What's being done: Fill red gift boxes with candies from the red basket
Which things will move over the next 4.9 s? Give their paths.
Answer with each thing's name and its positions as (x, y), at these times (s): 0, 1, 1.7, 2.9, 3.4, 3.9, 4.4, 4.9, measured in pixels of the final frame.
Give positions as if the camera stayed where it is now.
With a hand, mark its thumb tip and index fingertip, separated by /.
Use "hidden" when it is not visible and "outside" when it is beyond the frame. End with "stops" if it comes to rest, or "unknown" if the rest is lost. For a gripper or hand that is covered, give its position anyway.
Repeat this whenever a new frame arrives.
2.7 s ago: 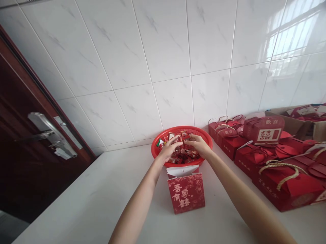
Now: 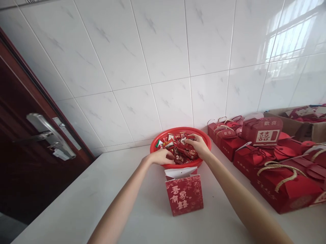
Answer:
left hand: (175, 157)/(174, 152) (172, 165)/(177, 161) (172, 165)/(180, 160) (176, 141)/(173, 138) (176, 138)/(178, 141) (171, 132)/(180, 140) (181, 151)/(180, 143) (178, 144)/(175, 140)
right hand: (182, 140)/(186, 137) (183, 140)/(186, 138) (183, 140)/(186, 138) (183, 141)/(184, 138) (182, 145)/(183, 141) stops

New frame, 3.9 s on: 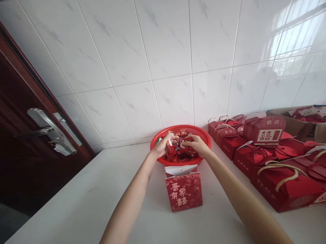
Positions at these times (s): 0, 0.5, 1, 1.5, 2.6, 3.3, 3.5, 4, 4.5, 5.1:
small dark red candy packet with white label: (182, 144) (183, 143) (183, 144) (183, 144) (184, 142) (184, 141) (185, 141) (187, 139) stops
left hand: (172, 129)/(180, 138) (181, 149)/(180, 141) (178, 141)/(175, 138) (175, 137)/(173, 137) (176, 144)/(175, 137) (177, 141)/(176, 138) (173, 139)/(175, 138) (177, 151)/(174, 152) (174, 159)/(178, 148) (171, 154)/(176, 151)
right hand: (182, 143)/(183, 140) (183, 143)/(184, 139) (182, 144)/(183, 141) (182, 142)/(184, 140) (182, 140)/(186, 138) (183, 140)/(186, 138) (184, 139)/(186, 137) (185, 138)/(187, 135) stops

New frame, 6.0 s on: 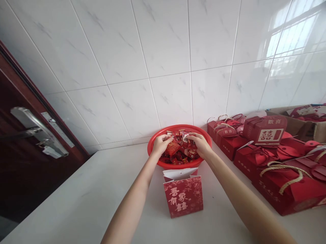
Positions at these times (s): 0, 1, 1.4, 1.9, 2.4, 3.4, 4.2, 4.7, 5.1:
small dark red candy packet with white label: (185, 138) (182, 143) (182, 145) (179, 143) (180, 139) (189, 130) stops
large red-orange snack packet: (173, 147) (174, 148) (175, 150) (175, 149) (174, 143) (183, 133) stops
left hand: (174, 138)/(172, 138) (177, 138)/(175, 136) (179, 139)/(180, 139) (178, 141)/(177, 140) (174, 134)/(175, 133) (172, 148)/(168, 149) (172, 139)/(172, 138) (169, 140)/(169, 142) (175, 151)/(172, 149)
right hand: (185, 136)/(187, 136) (183, 140)/(184, 139) (182, 143)/(181, 141) (183, 142)/(181, 142) (177, 142)/(179, 145) (186, 131)/(187, 132) stops

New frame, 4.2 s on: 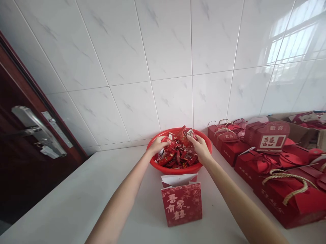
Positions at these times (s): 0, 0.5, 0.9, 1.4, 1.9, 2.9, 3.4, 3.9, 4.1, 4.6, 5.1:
small orange-red candy packet: hidden hidden hidden hidden hidden hidden hidden (170, 136) (168, 139) (165, 143) (168, 146)
left hand: (172, 142)/(172, 141) (168, 144)/(169, 145) (174, 154)/(172, 152) (167, 135)/(166, 137) (164, 134)/(166, 137) (174, 135)/(174, 139) (176, 151)/(173, 149) (172, 135)/(169, 140) (168, 137)/(168, 139) (164, 138)/(165, 139) (171, 141)/(170, 141)

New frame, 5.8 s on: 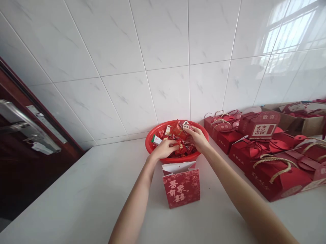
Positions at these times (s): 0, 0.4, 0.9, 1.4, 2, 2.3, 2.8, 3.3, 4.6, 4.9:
red paper gift bag with Chinese characters: (182, 188) (182, 188) (182, 188) (182, 188) (183, 187) (183, 187) (183, 188) (183, 188) (183, 188) (177, 175)
small dark red candy packet with white label: (185, 125) (186, 124) (192, 113) (192, 117) (182, 146) (180, 150) (174, 161) (171, 157) hidden hidden
large red-orange snack packet: (179, 131) (179, 129) (180, 124) (180, 133) (173, 159) (173, 162) (175, 172) (173, 170) hidden hidden
small orange-red candy packet: (178, 144) (174, 141) (169, 159) hidden hidden hidden hidden hidden hidden hidden
left hand: (183, 148)/(181, 149) (178, 139)/(177, 141) (175, 158)/(175, 164) (182, 169)/(185, 173) (173, 184)/(182, 162) (173, 184)/(179, 163) (172, 185)/(173, 160) (170, 185)/(171, 175) (170, 184)/(180, 160) (166, 164)/(178, 154)
right hand: (182, 127)/(182, 129) (184, 125)/(182, 126) (191, 119)/(186, 117) (192, 125)/(185, 123) (184, 156)/(177, 152) (181, 159)/(179, 156) (179, 168)/(177, 167) (175, 164)/(181, 165) (180, 156)/(176, 156) (184, 159)/(175, 136)

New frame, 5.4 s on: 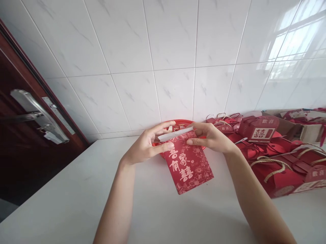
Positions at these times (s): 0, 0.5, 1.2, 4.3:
red paper gift bag with Chinese characters: (186, 161) (183, 161) (194, 176) hidden
left hand: (175, 144)/(177, 123) (173, 139)/(177, 130) (183, 153)/(192, 145) unknown
right hand: (187, 142)/(185, 139) (188, 137)/(183, 137) (204, 147)/(202, 152) unknown

